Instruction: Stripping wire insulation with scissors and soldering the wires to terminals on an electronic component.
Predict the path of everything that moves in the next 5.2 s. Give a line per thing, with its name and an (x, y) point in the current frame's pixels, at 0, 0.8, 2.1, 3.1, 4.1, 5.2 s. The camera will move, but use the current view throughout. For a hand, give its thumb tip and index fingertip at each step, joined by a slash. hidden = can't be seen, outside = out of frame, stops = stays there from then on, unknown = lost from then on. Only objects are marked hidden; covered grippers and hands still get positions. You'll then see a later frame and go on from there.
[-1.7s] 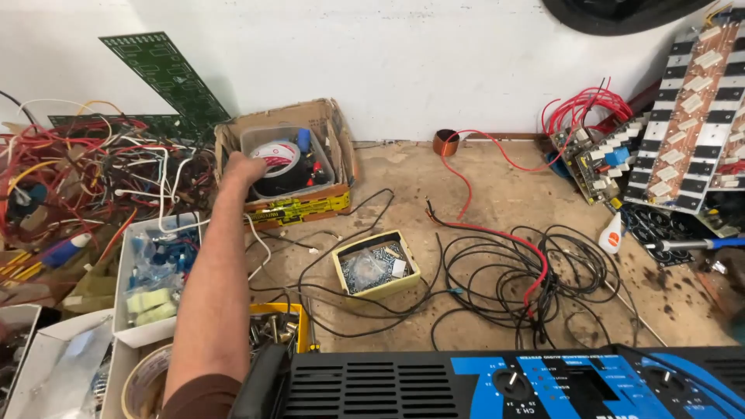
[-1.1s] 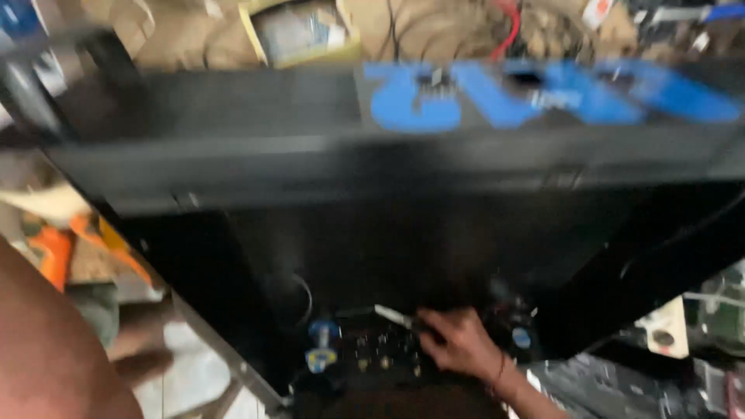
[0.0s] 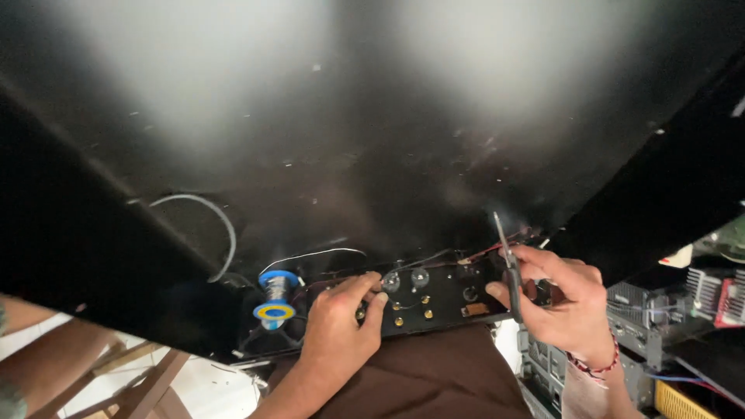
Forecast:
scissors with black and orange handles: (511, 265) (432, 254) (412, 265) (421, 268) (451, 322) (457, 329)
thin grey wire with green connector: (413, 264) (409, 271) (400, 276) (403, 277) (460, 283) (459, 279)
left hand: (379, 295)/(383, 281) (386, 290)/(390, 287) (381, 293)/(391, 278) (388, 287)/(396, 279) (438, 308)/(442, 313) (444, 309)/(449, 316)
right hand: (491, 283)/(509, 253) (442, 268)/(441, 246) (433, 277)/(422, 258) (437, 279)/(420, 257) (443, 372)/(452, 350) (468, 358)/(475, 318)

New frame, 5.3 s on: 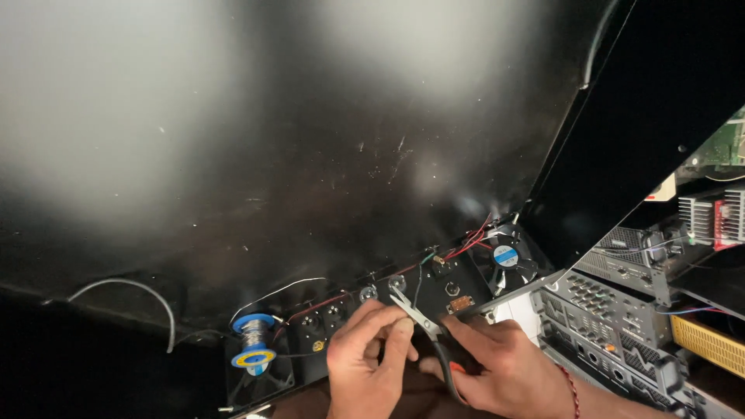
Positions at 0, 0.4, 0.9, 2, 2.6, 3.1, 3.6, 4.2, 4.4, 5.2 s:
scissors with black and orange handles: (434, 332) (424, 327) (426, 322) (469, 325) (401, 318) (405, 307) (480, 368) (465, 346) (472, 343) (473, 343)
thin grey wire with green connector: (419, 285) (423, 282) (468, 295) (405, 261) (290, 298) (384, 334) (424, 319) (451, 330) stops
left hand: (409, 320)/(414, 321) (393, 313)/(403, 322) (404, 316)/(417, 329) (398, 324)/(406, 317) (350, 346)/(341, 342) (360, 360)/(376, 345) (420, 333)/(429, 329) (451, 344)/(456, 350) (461, 345)/(467, 344) (450, 339)/(459, 344)
right hand: (435, 364)/(437, 322) (424, 378)/(437, 321) (447, 345)/(443, 294) (453, 375)/(444, 328) (375, 348)/(379, 323) (410, 339)/(404, 308) (468, 408)/(488, 390) (448, 369)/(469, 303) (457, 366)/(471, 303) (475, 355)/(477, 326)

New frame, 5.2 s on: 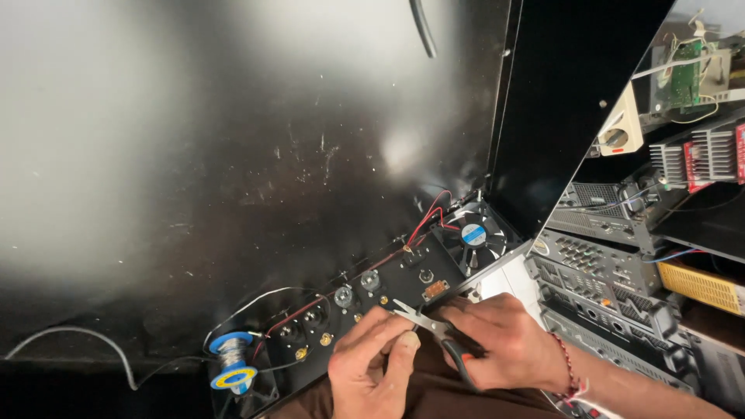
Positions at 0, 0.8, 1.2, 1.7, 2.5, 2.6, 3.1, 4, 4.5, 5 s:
scissors with black and orange handles: (441, 331) (450, 319) (457, 318) (464, 314) (520, 289) (592, 292) (393, 311) (415, 312) (426, 303) (439, 302)
thin grey wire with green connector: (416, 325) hidden hidden hidden (392, 329) (387, 328) (353, 320) (359, 386) (357, 372) (354, 377)
left hand: (413, 332)/(423, 336) (403, 331)/(417, 321) (401, 325)/(421, 320) (403, 322)/(423, 312) (376, 330)/(397, 327) (368, 332)/(391, 326) (330, 335)/(345, 322) (358, 320)/(374, 322) (376, 308)/(385, 324) (381, 307)/(394, 322)
right hand: (446, 343)/(443, 313) (474, 321)/(463, 277) (475, 324)/(466, 271) (484, 299)/(478, 277) (490, 299)/(496, 288) (595, 351)/(575, 294) (364, 323)/(366, 299) (434, 302)/(414, 270) (434, 291)/(426, 261) (455, 295)/(448, 268)

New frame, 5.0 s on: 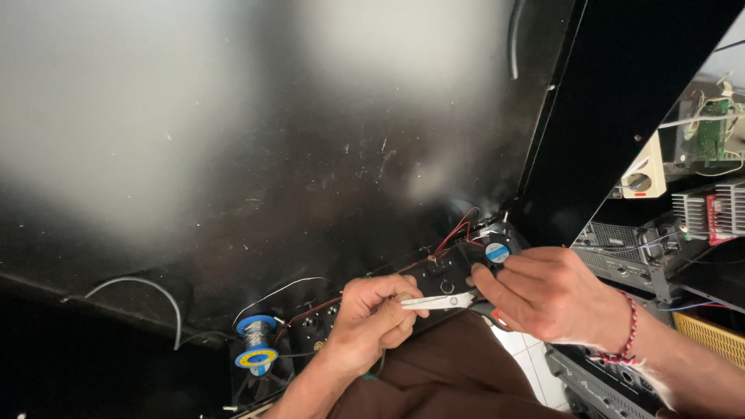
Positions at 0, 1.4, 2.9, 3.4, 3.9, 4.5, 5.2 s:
scissors with black and orange handles: (467, 300) (455, 296) (418, 311) (454, 320) (458, 320) (470, 319) (397, 299)
thin grey wire with green connector: (382, 358) (372, 355) (372, 322) hidden hidden hidden (361, 334)
left hand: (414, 298)/(423, 314) (401, 289)/(411, 309) (364, 326)/(377, 326) (413, 320)/(419, 311) (415, 317)/(424, 309) (420, 318)/(428, 312) (342, 330)/(347, 348)
right hand: (483, 295)/(477, 270) (477, 284)/(468, 275) (386, 318)/(397, 294) (462, 327)/(470, 294) (482, 331)/(478, 290) (493, 324)/(494, 302) (370, 324)/(371, 306)

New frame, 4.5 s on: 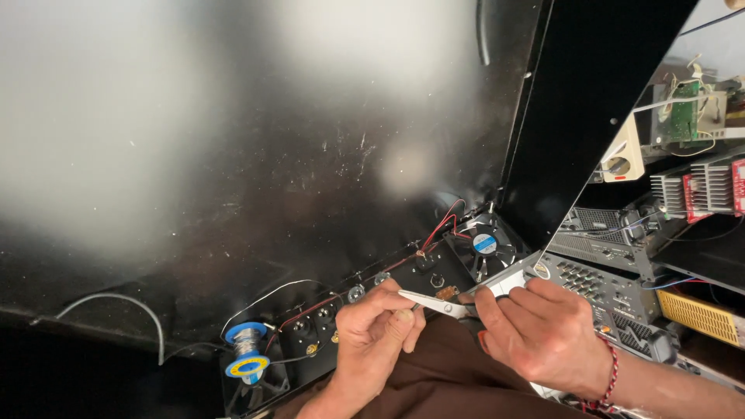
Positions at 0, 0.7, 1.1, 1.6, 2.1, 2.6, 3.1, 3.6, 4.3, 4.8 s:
scissors with black and orange handles: (459, 311) (384, 296) (363, 289) (371, 295) (368, 301) (369, 286) (392, 270) (390, 269) (353, 293) (360, 289)
thin grey wire with green connector: hidden (349, 334) (333, 311) (344, 322) (345, 308) (347, 310) (330, 303) (319, 290) (317, 294) (306, 286)
left hand: (409, 314)/(416, 308) (330, 332)/(336, 350) (308, 316)/(312, 331) (297, 332)/(307, 340) (321, 305)/(322, 315) (310, 307)/(326, 297) (289, 286)/(308, 278) (255, 342)/(273, 341) (284, 311)/(284, 328) (305, 318)/(318, 306)
right hand: (482, 315)/(482, 292) (358, 324)/(358, 305) (356, 303)/(346, 287) (372, 318)/(367, 307) (376, 325)/(376, 306) (378, 307)/(368, 286) (381, 301)/(376, 278) (398, 290)/(385, 276) (370, 305)/(368, 297) (378, 309)/(363, 299)

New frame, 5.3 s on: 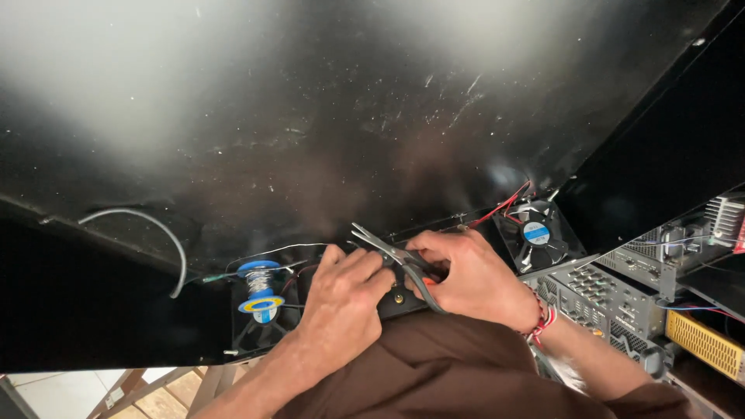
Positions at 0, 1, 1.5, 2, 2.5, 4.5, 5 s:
scissors with black and orange handles: (402, 258) (430, 251) (398, 269) (473, 230) (483, 219) (500, 224) (500, 224)
thin grey wire with green connector: (305, 264) (350, 247) (351, 255) (357, 252) (359, 258) (383, 228) (383, 228)
blue spool of solder wire: (260, 290) (260, 290) (260, 290) (260, 290) (260, 290) (309, 257) (273, 313)
left hand: (356, 289)/(371, 300) (304, 296)/(330, 294) (362, 286)/(351, 269) (372, 287)/(354, 269) (336, 288)/(355, 276) (305, 282)/(313, 280) (352, 331)/(372, 335)
right hand: (417, 281)/(412, 269) (418, 280)/(413, 255) (398, 291)/(393, 282) (446, 276)/(468, 229) (484, 251)/(516, 233) unknown

